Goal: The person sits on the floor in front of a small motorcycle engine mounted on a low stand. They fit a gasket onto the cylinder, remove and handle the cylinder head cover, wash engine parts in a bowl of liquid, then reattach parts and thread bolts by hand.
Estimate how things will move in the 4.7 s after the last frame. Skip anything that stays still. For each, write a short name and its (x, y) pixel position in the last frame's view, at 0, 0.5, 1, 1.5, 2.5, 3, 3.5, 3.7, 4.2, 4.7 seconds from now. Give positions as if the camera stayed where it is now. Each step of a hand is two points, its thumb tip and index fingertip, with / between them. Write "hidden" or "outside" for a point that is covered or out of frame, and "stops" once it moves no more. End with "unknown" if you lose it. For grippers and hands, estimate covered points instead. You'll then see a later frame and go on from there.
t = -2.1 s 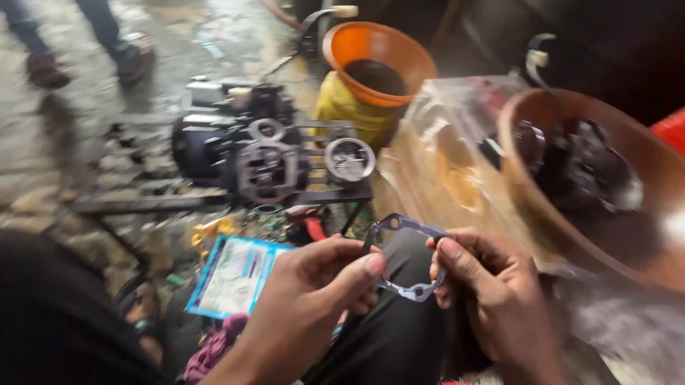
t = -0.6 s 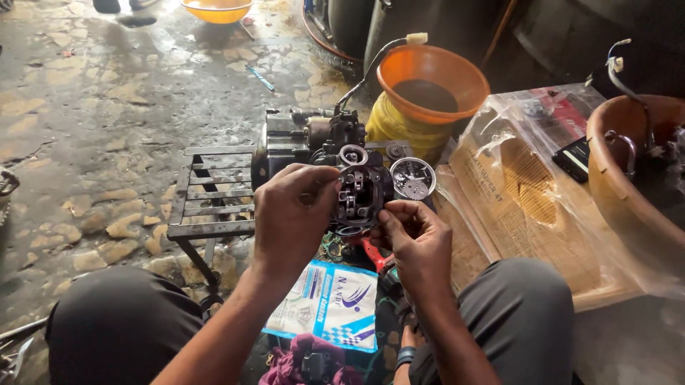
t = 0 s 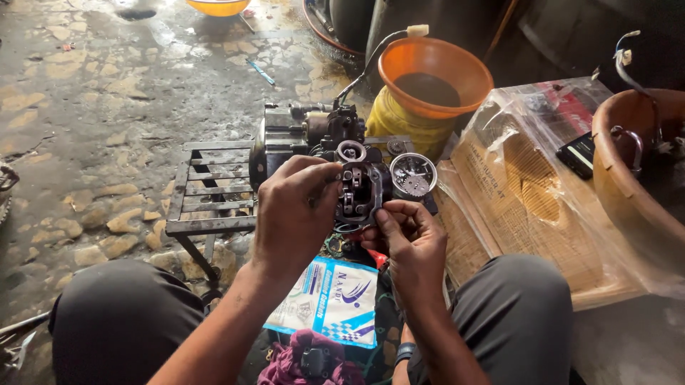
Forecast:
left hand: (336, 181)/(339, 164) (337, 180)/(342, 166) (338, 179)/(340, 166) (334, 183)/(337, 166) (331, 178)/(334, 168) (329, 176)/(326, 170) (336, 207)/(327, 203) (334, 206)/(328, 204) (331, 202)/(320, 204) (333, 200)/(319, 200)
right hand: (382, 212)/(382, 208) (382, 216)/(384, 211) (377, 215)/(377, 212) (369, 220)/(372, 207) (377, 213)/(381, 202) (343, 172)/(346, 166) (356, 216)/(359, 204) (351, 218)/(353, 208) (348, 209)/(350, 204) (356, 208)/(362, 202)

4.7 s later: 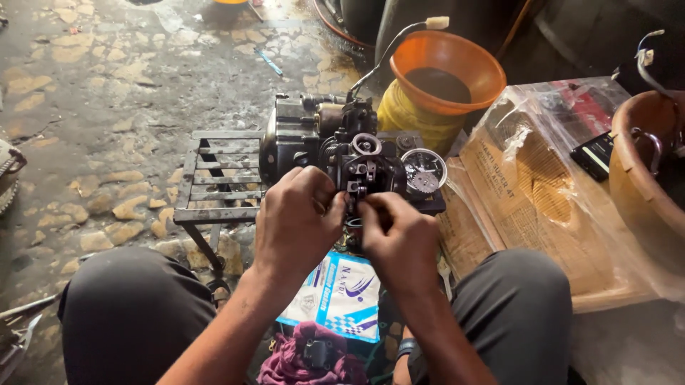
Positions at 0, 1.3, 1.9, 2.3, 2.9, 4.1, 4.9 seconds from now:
left hand: (344, 192)/(329, 192) (356, 173)/(351, 164) (387, 165)/(384, 158) (387, 160)/(382, 160) (368, 152)/(363, 148) (344, 174)/(343, 161) (345, 173)/(335, 155)
right hand: (366, 202)/(372, 196) (389, 171)/(391, 164) (401, 176)/(394, 166) (405, 166)/(405, 160) (387, 177)/(390, 160) (364, 170)/(363, 158) (359, 163)/(359, 154)

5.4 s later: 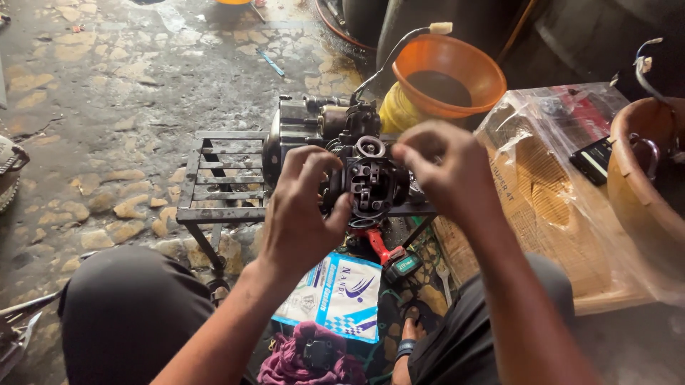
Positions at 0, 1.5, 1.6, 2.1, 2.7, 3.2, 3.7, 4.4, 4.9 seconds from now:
left hand: (346, 196)/(336, 165) (366, 171)/(360, 159) (368, 169)/(364, 165) (368, 164)/(365, 159) (358, 151)/(369, 140) (347, 155)/(365, 142) (360, 161)/(373, 144) (390, 155)/(397, 156) (391, 159)/(400, 154)
right hand: (394, 160)/(395, 152) (371, 222)/(373, 204) (375, 222)/(378, 199) (394, 160)/(393, 153) (406, 169)/(398, 159) (404, 167)/(403, 163) (400, 170)/(402, 167) (400, 181)/(399, 188) (400, 180)/(401, 188)

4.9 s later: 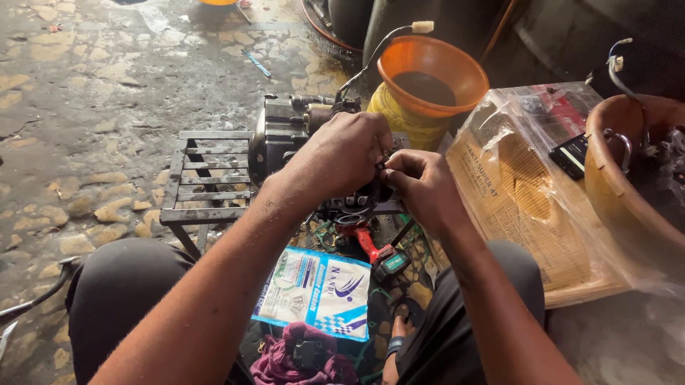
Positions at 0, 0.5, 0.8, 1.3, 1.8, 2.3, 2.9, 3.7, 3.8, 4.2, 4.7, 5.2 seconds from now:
thin ring-shaped gasket: (360, 186) (361, 187) (361, 187) (357, 180) (356, 178) (359, 179) (362, 182) (383, 190) (409, 200) (354, 217) (340, 244) (365, 191)
left hand: (374, 155)/(383, 150) (373, 149)/(381, 139) (373, 146)/(380, 132) (351, 149)/(348, 145) (357, 209)/(359, 204) (364, 213)/(365, 202) (338, 166)/(339, 146) (363, 165)/(360, 177) (359, 163)/(368, 167) (340, 198)/(342, 192) (327, 225)/(321, 236) (342, 187)/(338, 181)
right hand: (383, 176)/(385, 184) (385, 171)/(386, 181) (385, 171)/(385, 185) (384, 191)/(381, 193) (382, 195)/(384, 195) (388, 205)/(387, 213) (345, 214)/(342, 217) (397, 218)/(382, 212) (402, 225)/(379, 209) (379, 249)/(339, 244) (363, 265)/(354, 261) (390, 206)/(391, 200)

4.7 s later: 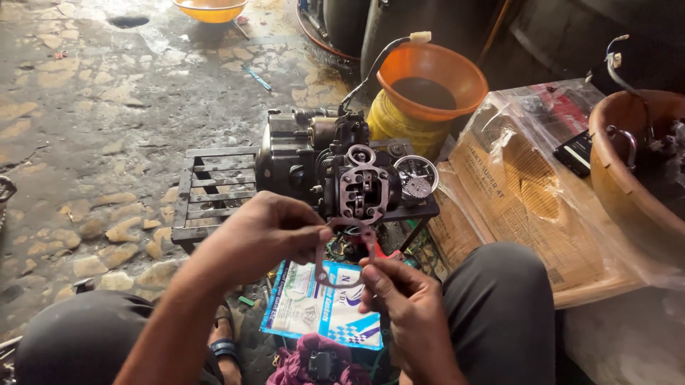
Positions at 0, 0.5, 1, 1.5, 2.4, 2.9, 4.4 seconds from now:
thin ring-shaped gasket: (346, 253) (368, 200) stops
left hand: (331, 235)/(327, 246) (345, 197)/(340, 191) (342, 194)/(338, 190) (344, 183)/(343, 184) (342, 181)/(339, 185) (341, 184)/(338, 187) (346, 219)/(347, 206)
right hand: (369, 273)/(360, 269) (394, 214)/(394, 208) (390, 212)/(389, 207) (394, 212)/(389, 211) (393, 211)/(388, 211) stops

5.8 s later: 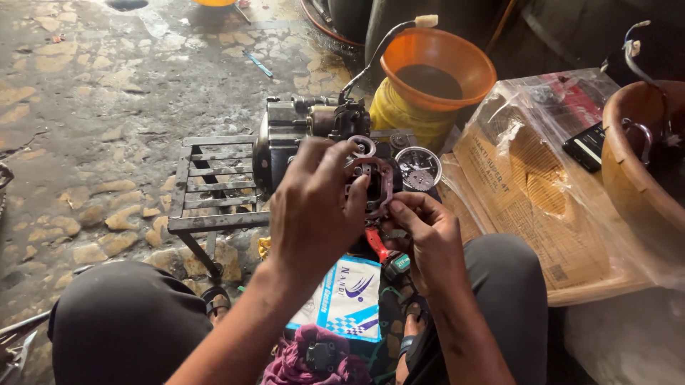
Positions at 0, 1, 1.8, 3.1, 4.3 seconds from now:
left hand: (364, 176)/(356, 151) (357, 174)/(355, 154) (339, 171)/(339, 168) (346, 168)/(338, 158) (349, 182)/(344, 178)
right hand: (398, 203)/(393, 200) (392, 191)/(386, 190) (381, 213)/(372, 202) (389, 207)/(388, 205) (397, 196)/(392, 192)

